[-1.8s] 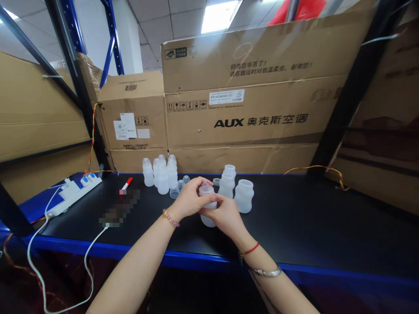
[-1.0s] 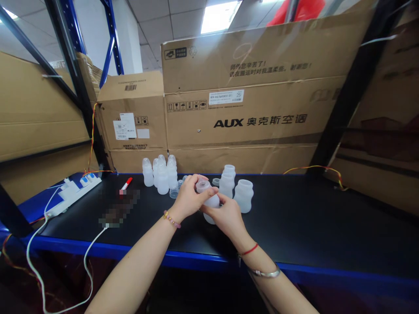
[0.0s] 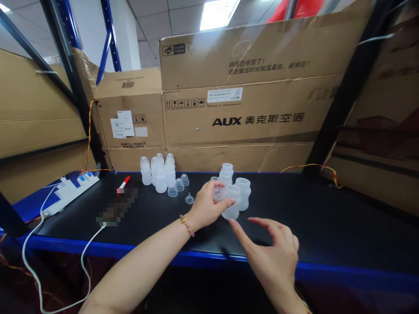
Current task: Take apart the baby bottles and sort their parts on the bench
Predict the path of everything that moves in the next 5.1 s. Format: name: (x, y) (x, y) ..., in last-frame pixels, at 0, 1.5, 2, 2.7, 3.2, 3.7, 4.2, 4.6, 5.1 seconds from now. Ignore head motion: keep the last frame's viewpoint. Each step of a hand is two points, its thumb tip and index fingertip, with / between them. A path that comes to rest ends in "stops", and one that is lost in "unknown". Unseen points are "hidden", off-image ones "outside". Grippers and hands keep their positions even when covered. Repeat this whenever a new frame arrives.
translucent screw ring: (219, 194) (199, 200) (196, 191) (193, 192) (192, 194) (191, 197) (188, 205) (184, 201) (194, 204)
clear silicone nipple: (218, 192) (198, 202) (196, 194) (193, 195) (192, 195) (191, 198) (190, 202) (186, 204) (185, 204)
left hand: (234, 201)/(224, 188) (203, 193)/(205, 191) (203, 191)/(200, 184) (195, 194)/(195, 185) (194, 198)/(195, 193) (196, 201)/(193, 197) (184, 208)/(186, 203) (181, 202)/(184, 200) (190, 204)/(192, 202)
right hand: (235, 217)/(249, 217) (201, 190)/(205, 200) (197, 188)/(206, 195) (192, 192)/(205, 200) (193, 196)/(195, 200) (194, 196)/(191, 199) (193, 205)/(190, 208) (195, 206)/(193, 210) (189, 206)/(192, 215)

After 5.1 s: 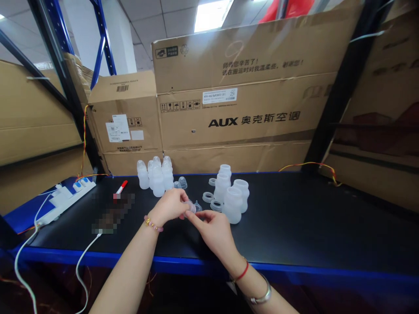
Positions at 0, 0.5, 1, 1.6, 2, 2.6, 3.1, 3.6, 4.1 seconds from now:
translucent screw ring: (191, 208) (195, 216) (210, 213) (208, 210) stops
clear silicone nipple: (179, 208) (174, 207) (170, 207) stops
clear silicone nipple: (197, 206) (197, 206) (197, 206) (197, 206) (197, 206) (197, 206) (196, 208) (181, 206) (181, 206)
left hand: (187, 207)/(190, 206) (195, 214)/(197, 220) (206, 209)/(211, 215) (190, 198)/(191, 188) (192, 207)/(192, 196) (178, 197)/(179, 193) (195, 198)/(197, 200) (162, 176)/(154, 169) (170, 178)/(163, 171)
right hand: (187, 210)/(191, 220) (196, 216)/(199, 229) (208, 217)/(208, 232) (205, 219)/(204, 228) (197, 218)/(194, 223) (192, 215)/(192, 214) (193, 217)/(192, 221) (197, 217)/(195, 222) (197, 217)/(196, 223)

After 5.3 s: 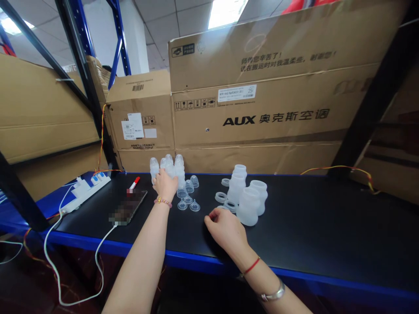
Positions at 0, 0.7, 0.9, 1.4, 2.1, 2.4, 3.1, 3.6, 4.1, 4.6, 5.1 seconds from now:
frosted baby bottle body: (170, 174) (215, 202) (216, 208) (213, 210) (213, 210) (213, 210) (211, 207) (215, 210) (219, 212) stops
clear dome bottle cap: (169, 162) (212, 180) (212, 181) (205, 181) (200, 183) (197, 182) (193, 181) (165, 170) (166, 181) (168, 199) (168, 199)
translucent screw ring with nipple: (170, 167) (213, 188) (214, 190) (208, 189) hidden hidden hidden hidden (210, 193) stops
left hand: (177, 177)/(167, 169) (222, 198)/(212, 186) (225, 200)/(216, 188) (217, 180)/(213, 183) (216, 178)/(206, 182) (213, 179)/(204, 183) (210, 181)/(202, 184) (174, 172)/(168, 173) (172, 199)/(170, 189) (207, 185)/(212, 179) (217, 194)/(218, 188)
right hand: (209, 217)/(209, 222) (199, 208)/(211, 194) (202, 205)/(208, 203) (202, 210)/(205, 209) (203, 214)/(204, 211) (202, 215)/(204, 212) (203, 219)/(203, 213) unknown

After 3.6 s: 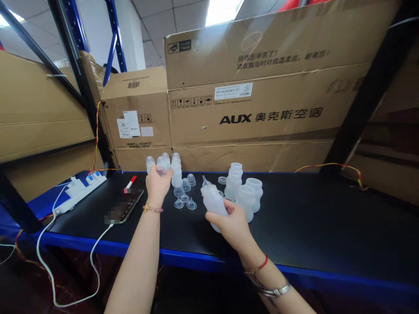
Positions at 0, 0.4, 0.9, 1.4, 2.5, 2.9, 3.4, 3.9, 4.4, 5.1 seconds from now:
frosted baby bottle body: (210, 208) (214, 210) (213, 211) (215, 210) (214, 210) (214, 209) (214, 209) (214, 205) (210, 208) (217, 217)
clear dome bottle cap: (161, 169) (162, 179) (164, 198) stops
left hand: (171, 171)/(165, 171) (169, 197)/(167, 188) (203, 184)/(208, 177) (214, 192)/(215, 187) (218, 199)/(217, 187) (221, 203)/(217, 188) (223, 202)/(218, 185) (218, 193)/(211, 179) (218, 191)/(216, 183) (228, 200)/(218, 193)

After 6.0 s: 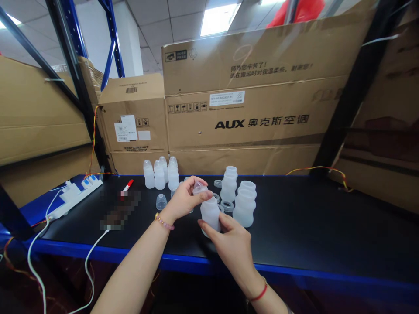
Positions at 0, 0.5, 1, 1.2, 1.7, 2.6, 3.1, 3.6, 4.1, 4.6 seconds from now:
frosted baby bottle body: (210, 217) (213, 217) (241, 219) (243, 217) (247, 211) stops
left hand: (214, 194)/(206, 187) (213, 192)/(208, 185) (216, 198)/(212, 190) (215, 199)/(212, 191) (216, 200)/(212, 192) (207, 202)/(209, 188) (201, 190)/(204, 188) (203, 192)/(202, 188) (200, 197)/(198, 188) (198, 198)/(200, 193)
right hand: (201, 219)/(206, 218) (204, 219)/(211, 217) (228, 220)/(242, 235) (232, 219)/(250, 238) (235, 214)/(253, 209) (209, 195)/(202, 209) (202, 189)/(209, 199) (202, 191)/(207, 199) unknown

